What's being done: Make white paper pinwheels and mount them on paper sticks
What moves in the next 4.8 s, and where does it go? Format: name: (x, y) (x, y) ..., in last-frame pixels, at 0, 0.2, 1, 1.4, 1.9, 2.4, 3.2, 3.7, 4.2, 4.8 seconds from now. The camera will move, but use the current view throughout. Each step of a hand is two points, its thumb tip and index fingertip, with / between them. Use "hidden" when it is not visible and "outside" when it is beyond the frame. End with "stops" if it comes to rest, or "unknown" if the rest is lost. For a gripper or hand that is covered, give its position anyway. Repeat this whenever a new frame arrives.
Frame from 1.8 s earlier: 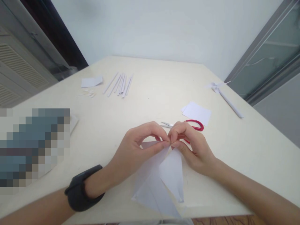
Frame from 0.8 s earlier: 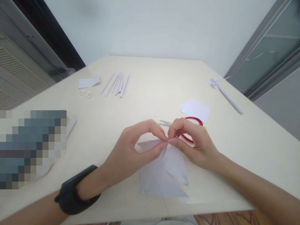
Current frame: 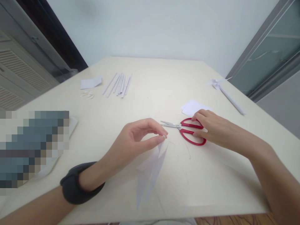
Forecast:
white paper square with diagonal slits: (151, 170) (148, 164) (149, 166) (149, 160) (150, 161) (146, 161) (148, 157) stops
red-handled scissors: (185, 129) (182, 130) (171, 136) (171, 135) (171, 134) (183, 124) (173, 132) stops
left hand: (163, 137)/(164, 139) (161, 134)/(161, 135) (162, 135)/(160, 135) (157, 129)/(152, 131) (157, 129)/(155, 131) (158, 130)/(158, 134) (155, 125)/(156, 129) (154, 125)/(154, 128) (154, 124)/(154, 127) (155, 126)/(154, 130)
right hand: (194, 129)/(197, 130) (191, 134)/(192, 131) (168, 145)/(173, 130) (166, 143)/(173, 130) (168, 141)/(176, 131) (173, 129)/(183, 123) (170, 140)/(177, 129) (170, 137)/(178, 130) (172, 137)/(181, 130) (168, 141)/(176, 129)

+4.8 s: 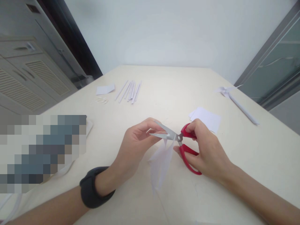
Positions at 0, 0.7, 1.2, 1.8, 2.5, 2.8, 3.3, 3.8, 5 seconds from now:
white paper square with diagonal slits: (160, 164) (160, 165) (159, 165) (160, 167) (160, 169) (163, 160) (163, 171) (166, 178) (174, 171)
red-handled scissors: (182, 141) (183, 141) (183, 141) (182, 141) (182, 142) (189, 126) (190, 132) (190, 138) (190, 138)
left hand: (166, 134)/(166, 138) (166, 133)/(166, 137) (167, 135)/(166, 138) (166, 134)/(167, 137) (166, 133)/(168, 136) (166, 129)/(166, 133) (173, 140)/(170, 140) (174, 146)/(173, 142) (173, 144)/(172, 136)
right hand: (178, 148)/(186, 137) (183, 147)/(190, 140) (180, 148)/(189, 139) (178, 146)/(188, 138) (175, 146)/(191, 141) (189, 130)/(194, 128) (191, 136)/(190, 132) (180, 140)/(181, 139) (179, 142)/(176, 143)

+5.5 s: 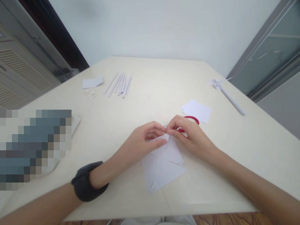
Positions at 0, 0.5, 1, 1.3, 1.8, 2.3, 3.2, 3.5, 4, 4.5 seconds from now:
white paper square with diagonal slits: (163, 161) (163, 155) (163, 146) (159, 138) (163, 134) (154, 127) (162, 132) (163, 134) stops
left hand: (168, 139)/(167, 133) (168, 146)/(170, 134) (165, 134)/(163, 131) (160, 130)/(162, 125) (162, 132)/(165, 124) (155, 123)/(157, 117) (162, 131)/(163, 123) (163, 134)/(163, 127) (164, 134)/(165, 126) (165, 137)/(165, 127)
right hand: (169, 130)/(171, 134) (170, 128)/(171, 132) (171, 127)/(173, 128) (176, 124)/(178, 130) (179, 119)/(180, 127) (175, 136)/(171, 106) (173, 134)/(170, 136) stops

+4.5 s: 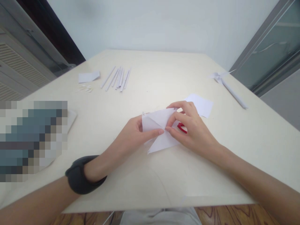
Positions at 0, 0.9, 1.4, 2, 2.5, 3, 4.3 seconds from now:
white paper square with diagonal slits: (163, 129) (162, 131) (159, 127) (159, 131) (158, 132) (156, 131) (153, 126)
left hand: (163, 132)/(163, 122) (166, 130)/(164, 126) (161, 129)/(161, 119) (162, 128)/(161, 125) (162, 128)/(160, 127) (162, 126)/(162, 123) (158, 119)/(160, 115)
right hand: (171, 128)/(170, 131) (171, 128)/(170, 131) (173, 122)/(175, 114) (175, 121)/(174, 121) (173, 127)/(168, 131) (169, 128)/(164, 128) (173, 125)/(157, 118)

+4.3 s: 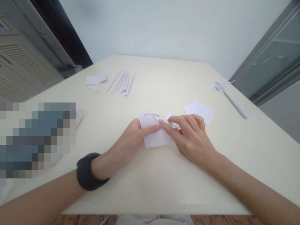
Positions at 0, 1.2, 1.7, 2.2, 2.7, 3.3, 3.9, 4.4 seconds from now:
white paper square with diagonal slits: (157, 130) (162, 133) (163, 133) (164, 133) (162, 129) (162, 135) (159, 133) (159, 134)
left hand: (163, 124)/(164, 120) (166, 130)/(163, 121) (165, 131)/(163, 120) (166, 131)/(162, 121) (164, 128)/(163, 119) (166, 131)/(164, 128) (163, 128)/(162, 121) (164, 129)/(163, 122)
right hand: (176, 130)/(161, 122) (172, 131)/(172, 134) (172, 131)/(171, 133) (171, 130)/(172, 132) (177, 125)/(180, 116) (181, 125)/(173, 126) (174, 131)/(163, 126) (170, 133)/(163, 131)

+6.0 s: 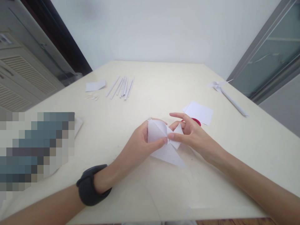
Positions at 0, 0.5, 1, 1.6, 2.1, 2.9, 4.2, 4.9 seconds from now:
left hand: (169, 135)/(166, 127) (169, 137)/(165, 127) (170, 136)/(165, 127) (167, 137)/(164, 125) (166, 136)/(163, 125) (169, 136)/(163, 124) (167, 137)/(162, 123) (166, 136)/(161, 122)

